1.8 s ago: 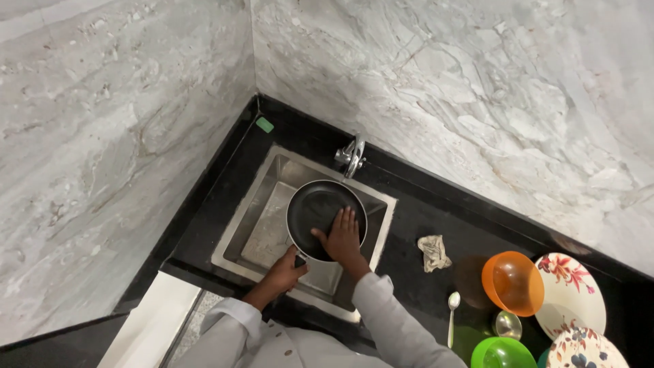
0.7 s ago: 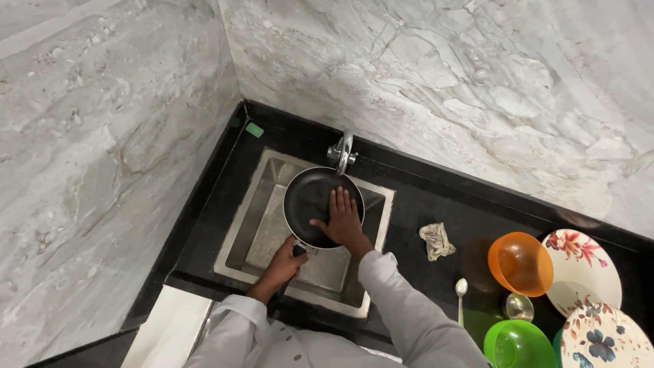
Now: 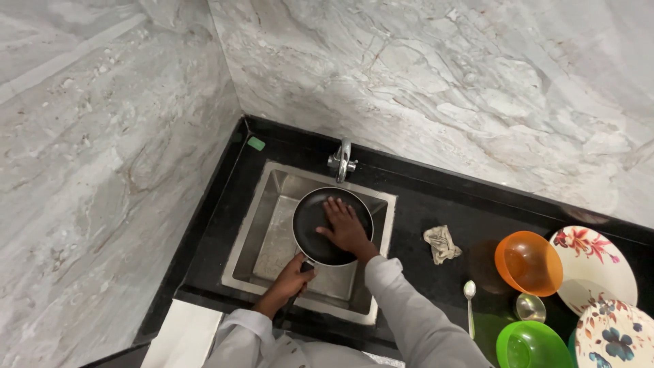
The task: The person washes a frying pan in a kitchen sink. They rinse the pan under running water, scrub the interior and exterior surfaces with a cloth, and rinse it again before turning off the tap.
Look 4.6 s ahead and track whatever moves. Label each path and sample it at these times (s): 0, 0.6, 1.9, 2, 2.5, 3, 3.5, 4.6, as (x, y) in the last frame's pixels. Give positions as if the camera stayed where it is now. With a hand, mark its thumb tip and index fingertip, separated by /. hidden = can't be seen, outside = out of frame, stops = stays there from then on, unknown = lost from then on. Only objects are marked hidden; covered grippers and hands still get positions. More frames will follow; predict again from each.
black frying pan: (332, 226) (316, 221) (330, 223) (331, 222) (329, 217) (331, 216) (338, 213) (300, 254)
left hand: (317, 270)/(313, 249) (305, 266)/(301, 245) (238, 318)/(237, 301) (237, 317)/(236, 301) (214, 307)/(213, 289) (221, 313)/(216, 291) (218, 307)/(213, 283) (265, 244)/(275, 245)
right hand: (317, 230)/(324, 203) (322, 268)/(330, 240) (341, 240)/(342, 230) (343, 236)/(343, 228) (343, 229)/(345, 217) (343, 232)/(345, 222) (355, 232)/(358, 220) (339, 234)/(329, 236)

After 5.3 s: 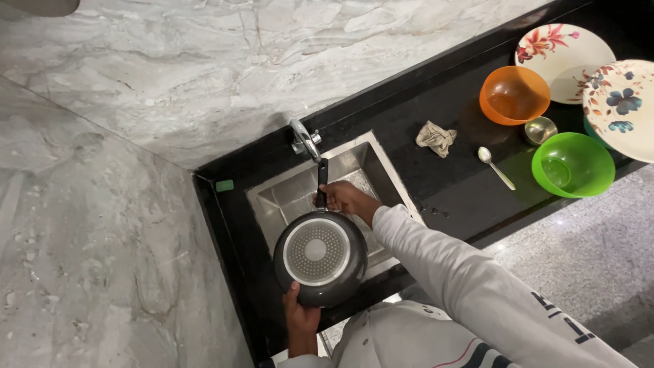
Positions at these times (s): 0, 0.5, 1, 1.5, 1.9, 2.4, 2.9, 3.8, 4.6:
black frying pan: (320, 258) (325, 254) (319, 254) (311, 241) (315, 226) (324, 204) (314, 205) (338, 203) (326, 208)
left hand: (295, 285)/(298, 268) (308, 281)/(302, 266) (309, 282)/(299, 269) (304, 282)/(304, 274) (277, 256)/(284, 240) (285, 216)/(267, 205) (356, 248)/(357, 243) (342, 259)/(345, 254) (333, 259)/(334, 251)
right hand: (321, 185)/(315, 195) (324, 162)/(322, 166) (316, 167)/(317, 168) (345, 158)/(337, 164) (423, 205)/(392, 216) (388, 262)/(385, 264) (368, 281)/(366, 262) (327, 236)/(316, 211) (348, 228)/(351, 202)

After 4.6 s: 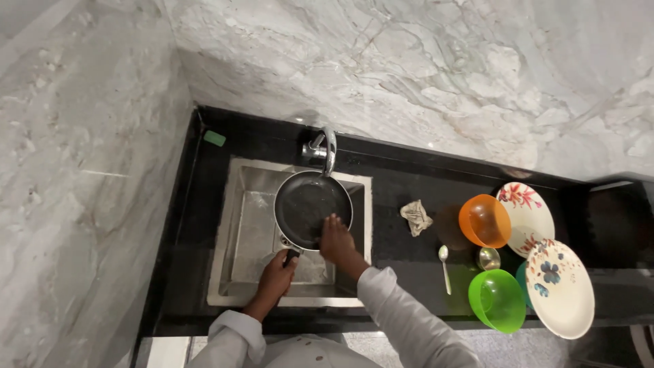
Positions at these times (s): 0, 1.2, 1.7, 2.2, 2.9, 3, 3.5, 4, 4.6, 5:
black frying pan: (313, 211) (322, 217) (311, 214) (305, 204) (330, 235) (328, 245) (341, 246) (353, 250) (354, 247) (343, 245)
left hand: (297, 259)/(298, 253) (298, 262)/(296, 251) (291, 261)/(286, 252) (291, 259)/(279, 243) (289, 237)/(274, 247) (286, 230)/(269, 252) (296, 213)/(279, 228) (335, 199)/(335, 203) (333, 171)/(333, 169) (324, 161)/(322, 160)
right hand: (317, 239)/(330, 218) (294, 214)/(312, 184) (305, 250)/(303, 229) (323, 247)/(321, 224) (327, 254)/(338, 239) (331, 252)/(343, 238) (371, 240)/(374, 246) (395, 239)/(380, 236) (399, 245)/(378, 237) (388, 245)/(369, 239)

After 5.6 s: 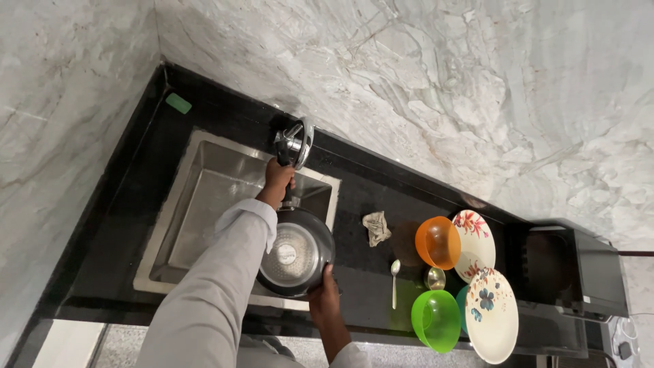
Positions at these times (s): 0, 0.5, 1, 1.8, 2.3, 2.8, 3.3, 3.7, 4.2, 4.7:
black frying pan: (294, 252) (294, 270) (296, 266) (292, 228) (289, 220) (297, 218) (287, 213) (292, 221) (275, 209) (284, 222)
left hand: (294, 168)/(290, 163) (296, 155)/(292, 155) (303, 170)/(297, 176) (261, 176)/(258, 177) (220, 211)/(229, 208) (230, 247)/(226, 228) (228, 274)/(217, 270) (229, 283)/(219, 281) (225, 278)/(215, 274) (230, 289)/(221, 289)
right hand: (332, 267)/(317, 263) (341, 280)/(319, 270) (341, 269)/(321, 259) (317, 264)/(316, 255) (306, 246)/(313, 234) (319, 233)/(322, 223) (316, 217)/(334, 199) (258, 211)/(284, 187) (258, 258)/(263, 235) (270, 230)/(291, 207)

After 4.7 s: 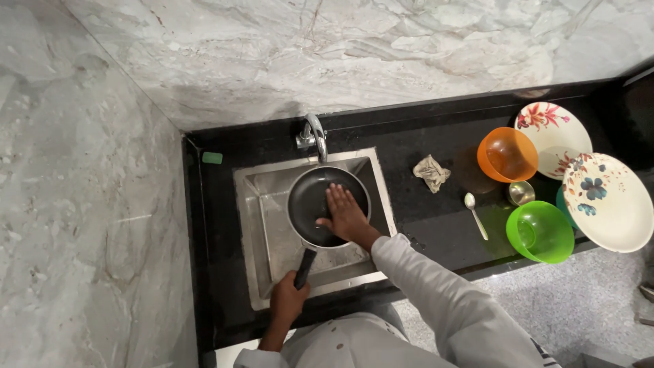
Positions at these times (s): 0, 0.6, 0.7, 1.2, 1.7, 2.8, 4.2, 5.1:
black frying pan: (328, 206) (326, 204) (327, 202) (325, 198) (319, 201) (309, 201) (349, 220) (301, 200)
left hand: (306, 282)/(301, 284) (305, 280)/(298, 280) (305, 279)/(299, 276) (302, 278)/(297, 276) (295, 277)/(289, 271) (294, 279)/(288, 274) (313, 299)/(317, 293) (304, 278)/(305, 273)
right hand: (319, 219)/(329, 189) (308, 208)/(319, 174) (311, 207)/(326, 174) (300, 209)/(307, 178) (314, 214)/(326, 176) (342, 249)/(337, 243) (324, 264)/(322, 257) (341, 240)/(340, 235)

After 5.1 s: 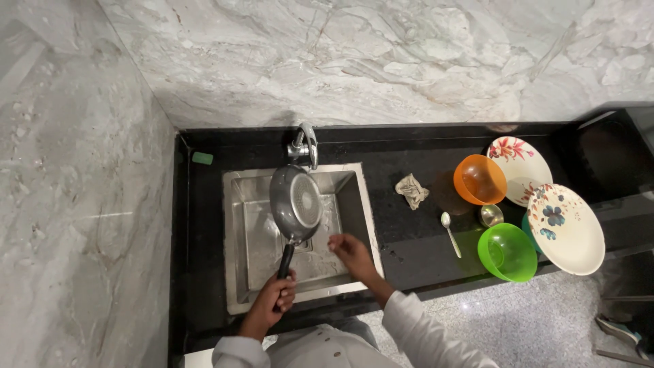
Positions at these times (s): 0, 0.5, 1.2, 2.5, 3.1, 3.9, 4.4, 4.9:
black frying pan: (295, 204) (282, 227) (284, 245) (307, 239) (295, 226) (330, 233) (328, 249) (334, 255)
crumpled beige cloth: (412, 190) (412, 190) (412, 190) (406, 190) (416, 190) (353, 250) (345, 273) (330, 297)
left hand: (294, 282)/(294, 277) (278, 302)/(267, 293) (297, 333)/(280, 318) (307, 329)/(290, 308) (274, 330)/(263, 315) (313, 335)/(303, 321) (333, 300)/(330, 292) (342, 307)/(335, 295)
right hand: (332, 246)/(331, 242) (335, 157)/(332, 146) (314, 144)/(313, 136) (388, 167)/(391, 151) (403, 186)/(405, 173) (361, 214)/(360, 194) (364, 226)/(357, 214) (335, 282)/(319, 274)

